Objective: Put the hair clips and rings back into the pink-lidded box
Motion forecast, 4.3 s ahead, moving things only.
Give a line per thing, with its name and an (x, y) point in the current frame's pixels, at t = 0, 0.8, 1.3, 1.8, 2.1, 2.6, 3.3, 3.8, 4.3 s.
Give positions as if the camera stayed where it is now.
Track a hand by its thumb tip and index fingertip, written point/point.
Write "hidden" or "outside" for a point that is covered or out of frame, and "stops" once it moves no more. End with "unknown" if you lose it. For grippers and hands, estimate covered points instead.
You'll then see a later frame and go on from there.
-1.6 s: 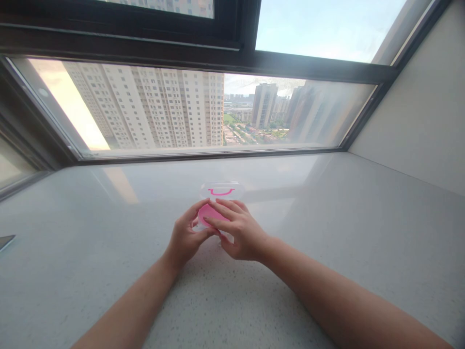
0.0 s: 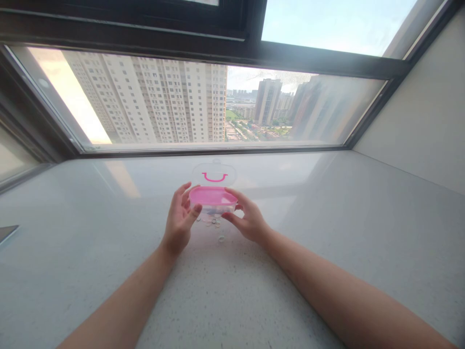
clear plastic box with pink handle: (213, 204) (224, 200) (212, 212) (212, 208) stops
pink oval tray: (213, 197) (224, 193) (212, 205) stops
left hand: (199, 203)/(193, 186) (230, 246)/(238, 240) (227, 243)/(240, 239) (223, 229)/(231, 229) (220, 228)/(230, 227) (227, 239)/(228, 236) (220, 237)/(222, 241) (213, 242)/(212, 243) (219, 239)/(214, 240)
right hand: (224, 215)/(226, 189) (233, 208)/(234, 189) (228, 218)/(221, 196) (231, 214)/(229, 191) (235, 214)/(230, 191) (242, 207)/(239, 191) (242, 206)/(238, 192) (232, 233)/(230, 232) (229, 242)/(226, 241)

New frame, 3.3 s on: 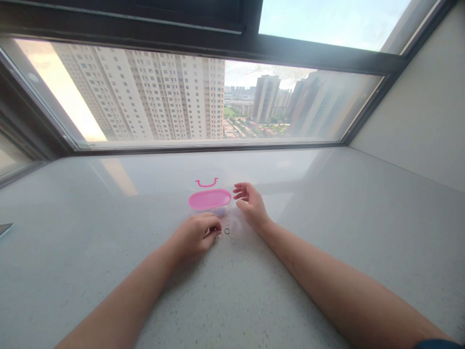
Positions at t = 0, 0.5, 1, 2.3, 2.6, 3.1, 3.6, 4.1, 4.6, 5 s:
thin small ring: hidden hidden hidden (215, 223) (215, 222) (215, 222) (216, 222) (204, 203) (205, 205) (214, 216)
left hand: (217, 232)/(220, 237) (210, 238)/(210, 238) (216, 234)/(211, 236) (215, 227)/(217, 225) (215, 225)/(215, 225) (216, 225)/(216, 225) (215, 222)/(215, 223) (206, 202)/(204, 204) (207, 204)/(205, 206) (214, 217)/(213, 218)
right hand: (239, 202)/(235, 188) (229, 228)/(227, 227) (227, 237)/(224, 236) (226, 215)/(225, 217) stops

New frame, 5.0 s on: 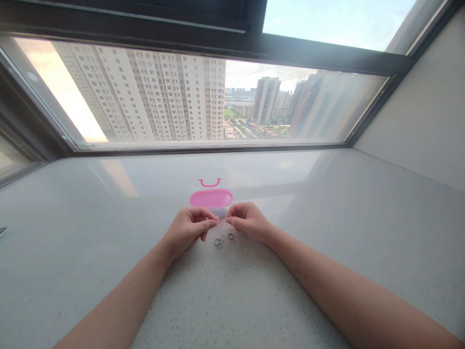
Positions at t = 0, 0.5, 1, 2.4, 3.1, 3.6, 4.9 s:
thin small ring: (217, 220) (221, 229) (220, 227) (220, 225) (220, 225) (218, 225) (216, 220)
left hand: (217, 222)/(216, 222) (223, 230)/(219, 231) (222, 228)/(219, 230) (221, 227)/(222, 231) (222, 226)/(222, 232) (222, 226)/(221, 230) (218, 222)/(215, 226)

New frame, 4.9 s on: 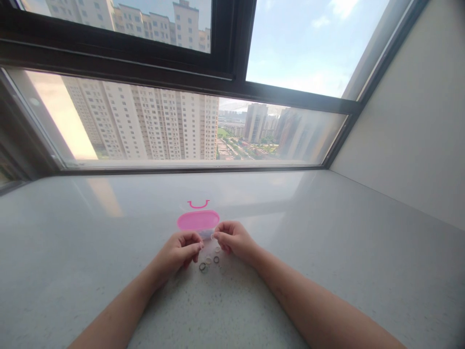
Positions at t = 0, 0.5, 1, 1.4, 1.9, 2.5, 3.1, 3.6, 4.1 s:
thin small ring: (212, 236) (214, 238) (213, 239) (212, 242) (212, 246) stops
right hand: (214, 235)/(216, 239) (215, 238)/(217, 240) (213, 240)/(216, 242) (213, 244)/(216, 245) (213, 247)/(215, 247) (215, 250)/(216, 249) (217, 255)/(218, 252) (216, 253)/(216, 252) (213, 250)/(215, 251)

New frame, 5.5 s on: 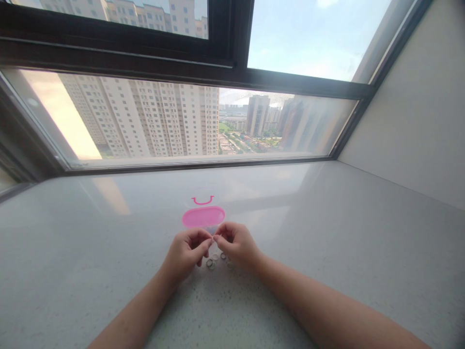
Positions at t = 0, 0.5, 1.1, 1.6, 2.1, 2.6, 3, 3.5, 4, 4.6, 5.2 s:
thin small ring: (213, 239) (211, 238) (211, 239) (211, 240) hidden hidden hidden (195, 221) (190, 219) hidden hidden
left hand: (212, 240)/(212, 244) (211, 240)/(211, 240) (209, 241)/(213, 240) (210, 243)/(215, 239) (213, 244)/(215, 229) (215, 244)/(216, 238) (215, 244)/(215, 239) (197, 225)/(194, 221) (190, 219)/(185, 218) (185, 216)/(186, 218) (211, 258)/(214, 260)
right hand: (216, 240)/(217, 242) (213, 240)/(214, 242) (214, 242)/(212, 242) (212, 244)/(210, 246) (215, 238)/(214, 243) (215, 241)/(213, 248) (215, 240)/(212, 249) (218, 234)/(208, 240) (216, 236)/(208, 242) (217, 235)/(208, 242) (226, 251)/(217, 250)

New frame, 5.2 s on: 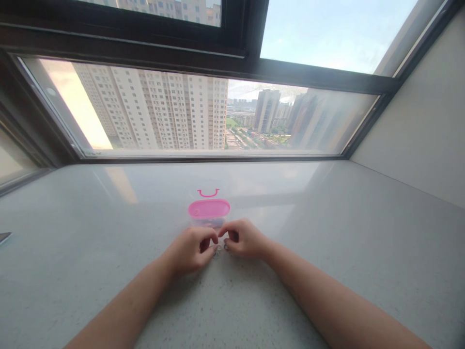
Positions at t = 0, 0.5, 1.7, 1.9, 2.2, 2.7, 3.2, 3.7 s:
right hand: (230, 242)/(220, 240) (231, 237)/(227, 238) (224, 236)/(220, 236) (224, 237)/(218, 237) (223, 238)/(217, 236) (224, 235)/(222, 234) (224, 237)/(221, 235) (222, 238)/(220, 235)

